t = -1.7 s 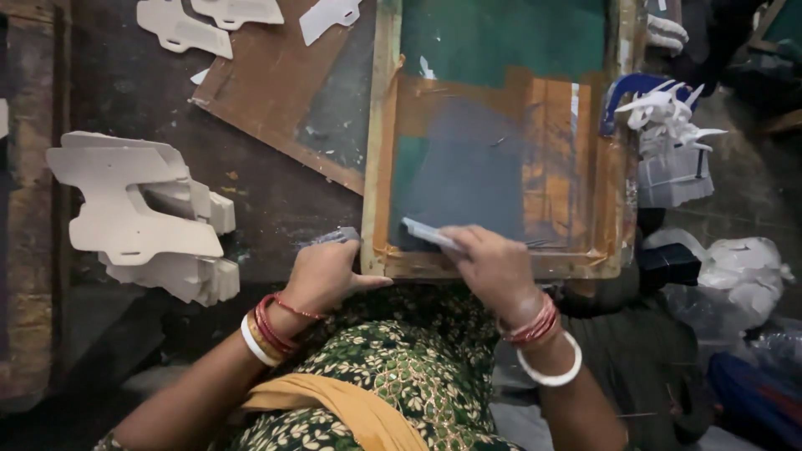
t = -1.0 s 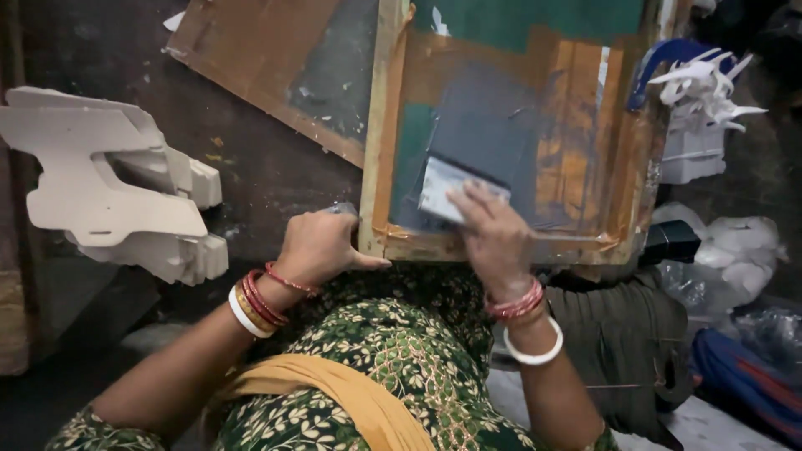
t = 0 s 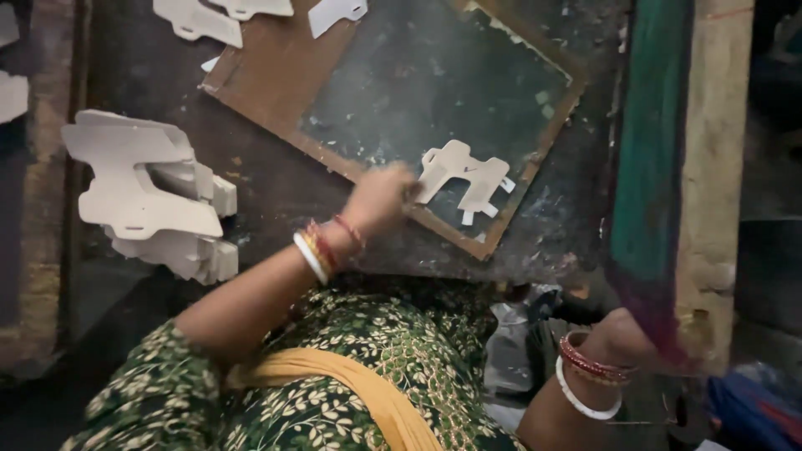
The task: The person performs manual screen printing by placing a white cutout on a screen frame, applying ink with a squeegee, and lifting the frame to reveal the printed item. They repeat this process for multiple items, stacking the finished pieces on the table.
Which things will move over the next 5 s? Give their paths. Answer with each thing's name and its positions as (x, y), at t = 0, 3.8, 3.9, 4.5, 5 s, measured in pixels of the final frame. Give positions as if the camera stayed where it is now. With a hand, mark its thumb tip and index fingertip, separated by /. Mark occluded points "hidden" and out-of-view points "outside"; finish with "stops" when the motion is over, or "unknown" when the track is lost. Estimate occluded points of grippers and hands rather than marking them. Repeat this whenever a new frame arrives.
wooden screen printing frame with green mesh: (677, 163) hidden (705, 134) (700, 156) (693, 163)
stack of white cutouts: (150, 192) (223, 153) (229, 161) (237, 138) (237, 138)
white H-shaped cutout: hidden hidden hidden (358, 125) (399, 188)
left hand: (420, 200)/(415, 200) (346, 130)/(297, 58) (366, 133)/(321, 57) (366, 157)/(367, 144) (424, 223)/(430, 205)

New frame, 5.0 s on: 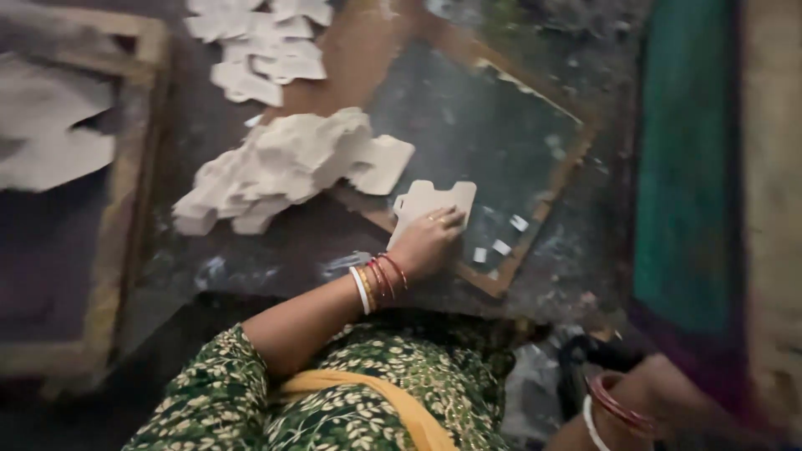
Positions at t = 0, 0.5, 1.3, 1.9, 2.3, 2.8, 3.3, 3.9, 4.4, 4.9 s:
wooden screen printing frame with green mesh: (714, 188) (721, 218) (631, 179) (536, 155) (536, 155) (675, 190) (695, 206) (677, 210) (543, 155) (543, 155)
small white squeegee: hidden hidden hidden (511, 160) (481, 242) hidden hidden hidden (498, 216) (502, 199)
stack of white cutouts: (278, 168) (278, 168) (278, 168) (278, 168) (278, 168) (278, 168) (258, 150) stops
white H-shaped cutout: (431, 208) (487, 205) (494, 206) (494, 206) (494, 206) (494, 206) (494, 206) (498, 207) hidden hidden
left hand: (453, 242)/(460, 226) (492, 262)/(507, 237) (488, 312)/(502, 305) (420, 294)/(384, 272) (416, 299)/(379, 279) (447, 230)/(467, 204) (382, 169)/(390, 152) (498, 267)/(507, 244) (435, 291)/(413, 268) (420, 295)/(385, 274)
right hand: (726, 350)/(775, 382) (758, 388)/(789, 368) (635, 313)/(653, 305) (518, 184)/(510, 161) (490, 265)/(476, 239) (652, 311)/(686, 308) (710, 339)/(765, 363) (684, 329)/(741, 360) (516, 231)/(510, 210) (505, 219)/(493, 199)

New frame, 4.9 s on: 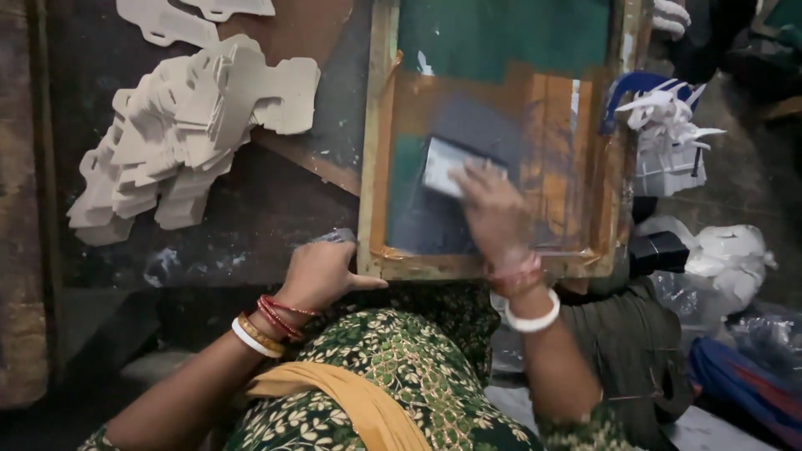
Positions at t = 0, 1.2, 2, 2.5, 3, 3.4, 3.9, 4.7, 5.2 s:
wooden screen printing frame with green mesh: (499, 119) (656, 169) (670, 137) (669, 131) (666, 153) (662, 165) (664, 169) (510, 116) (502, 116)
small white squeegee: (461, 172) hidden hidden hidden hidden hidden hidden (529, 207) (466, 135)
white H-shaped cutout: hidden (267, 94) (267, 94) (284, 97) (407, 169) (467, 160) (465, 172) hidden hidden
left hand: (382, 284)/(343, 264) (417, 164)/(410, 163) (413, 150)/(416, 143) (297, 124)/(298, 115) (423, 201)/(436, 187) (478, 204)/(495, 191) (468, 226)/(480, 207) (391, 269)/(372, 249) (388, 285)/(348, 262)
right hand: (466, 193)/(452, 172) (660, 294)/(693, 314) (681, 301)/(719, 312) (675, 306)/(716, 315) (677, 293)/(711, 317) (675, 295)/(718, 328) (677, 292)/(719, 319) (532, 225)/(533, 207) (483, 154)/(477, 133)

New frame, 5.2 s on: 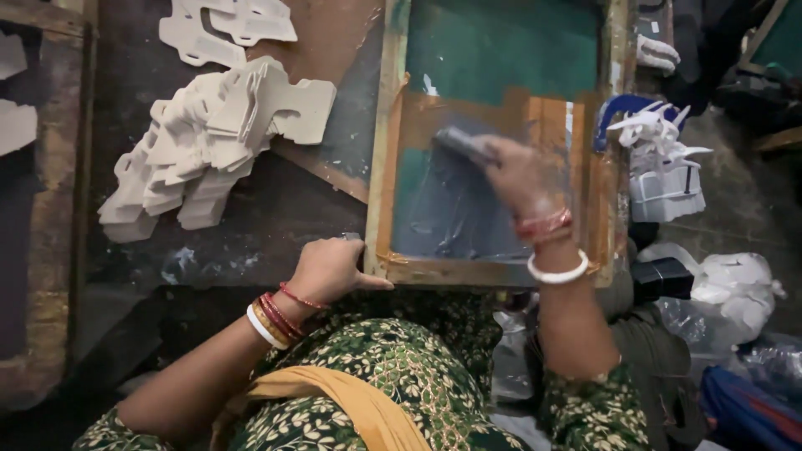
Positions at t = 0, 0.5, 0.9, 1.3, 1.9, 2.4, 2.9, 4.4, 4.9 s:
wooden screen printing frame with green mesh: (501, 132) (501, 132) (510, 120) (618, 155) (654, 149) (663, 163) (664, 182) (507, 129) (507, 129)
small white squeegee: (466, 145) (445, 234) (477, 233) hidden hidden hidden hidden (481, 133) (445, 252)
white H-shaped cutout: (301, 106) (301, 106) (301, 106) (301, 106) (300, 102) (388, 175) (472, 177) hidden hidden
left hand: (388, 287)/(350, 264) (386, 285)/(348, 262) (405, 294)/(381, 265) (422, 172)/(415, 168) (316, 104)/(305, 92) (401, 205)/(403, 197) (473, 227)/(489, 209) (393, 288)/(359, 261) (387, 290)/(360, 263)
right hand: (482, 164)/(476, 144) (456, 256)/(437, 232) (486, 261)/(488, 243) (654, 298)/(659, 285) (663, 306)/(701, 322) (670, 305)/(704, 330) (674, 300)/(721, 332) (488, 156)/(482, 134) (454, 274)/(437, 246)

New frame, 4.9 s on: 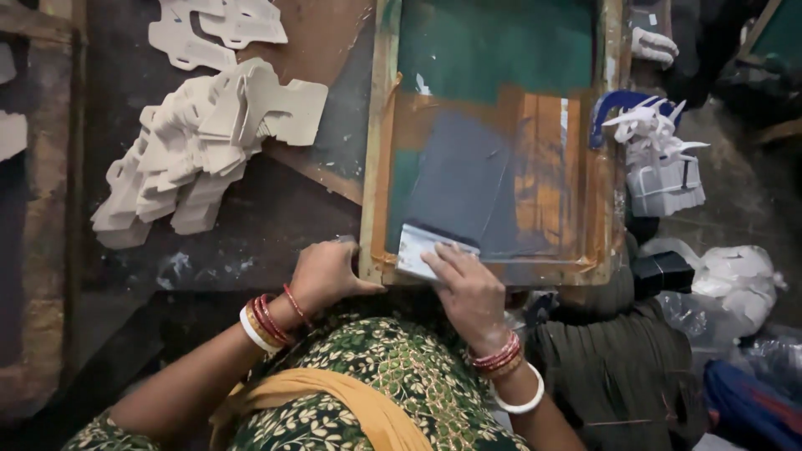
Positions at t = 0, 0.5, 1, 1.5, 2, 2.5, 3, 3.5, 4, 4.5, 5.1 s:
wooden screen printing frame with green mesh: (493, 128) (577, 145) (675, 174) (671, 170) (666, 190) (661, 189) (544, 151) (495, 130) (495, 130) (614, 149) (653, 154)
small white squeegee: (436, 254) hidden hidden hidden hidden hidden (546, 275) (471, 132) (440, 252) hidden hidden
white H-shaped cutout: hidden (455, 189) (395, 20) hidden hidden hidden hidden hidden hidden hidden hidden
white H-shaped cutout: (292, 106) (292, 106) (306, 128) (320, 148) (468, 178) (462, 189) (449, 190) (449, 190) (449, 190) (449, 190) hidden
left hand: (380, 293)/(352, 266) (430, 303)/(444, 282) (363, 73)/(354, 65) (341, 169)/(340, 163) (465, 231)/(486, 208) (459, 234)/(473, 222) (424, 274)/(439, 275) (374, 292)/(349, 274) (374, 288)/(350, 276) (414, 198)/(413, 196) (307, 137)/(304, 128)
right hand: (445, 275)/(428, 248) (584, 280)/(608, 275) (706, 354)/(726, 315) (701, 356)/(731, 320) (690, 340)/(708, 317) (684, 355)/(714, 328) (539, 277)/(553, 266) (480, 155)/(473, 131) (450, 277)/(434, 251) (650, 297)/(659, 275) (659, 339)/(700, 338)

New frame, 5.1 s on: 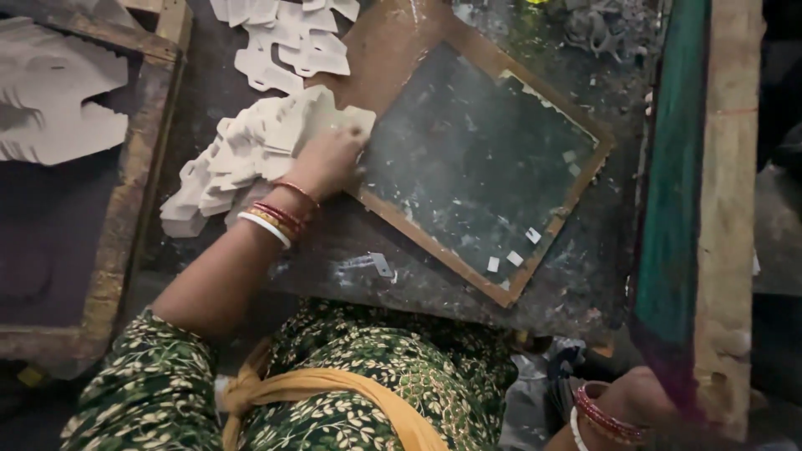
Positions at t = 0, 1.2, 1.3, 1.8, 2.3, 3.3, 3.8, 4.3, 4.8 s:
wooden screen printing frame with green mesh: (698, 200) (695, 231) (695, 233) (676, 225) (544, 164) (538, 159) (577, 166) (663, 193) (680, 198)
small white squeegee: hidden hidden hidden hidden (581, 258) (482, 246) (575, 295) hidden hidden
white H-shaped cutout: (341, 128) (506, 198) (498, 206) (495, 212) hidden hidden (476, 201) (484, 126) hidden
left hand: (361, 152)/(359, 143) (502, 252)/(519, 231) (496, 264)/(509, 244) (493, 262)/(507, 249) (419, 284)/(400, 269) (407, 306)/(379, 275) (452, 305)/(456, 269) (435, 121)/(435, 121) (377, 161)/(374, 156)
right hand: (694, 390)/(740, 394) (705, 355)/(756, 395) (706, 356)/(755, 398) (682, 384)/(742, 386) (585, 272)/(590, 259) (491, 274)/(473, 243) (558, 282)/(566, 269) (667, 346)/(700, 356) (679, 364)/(720, 384)

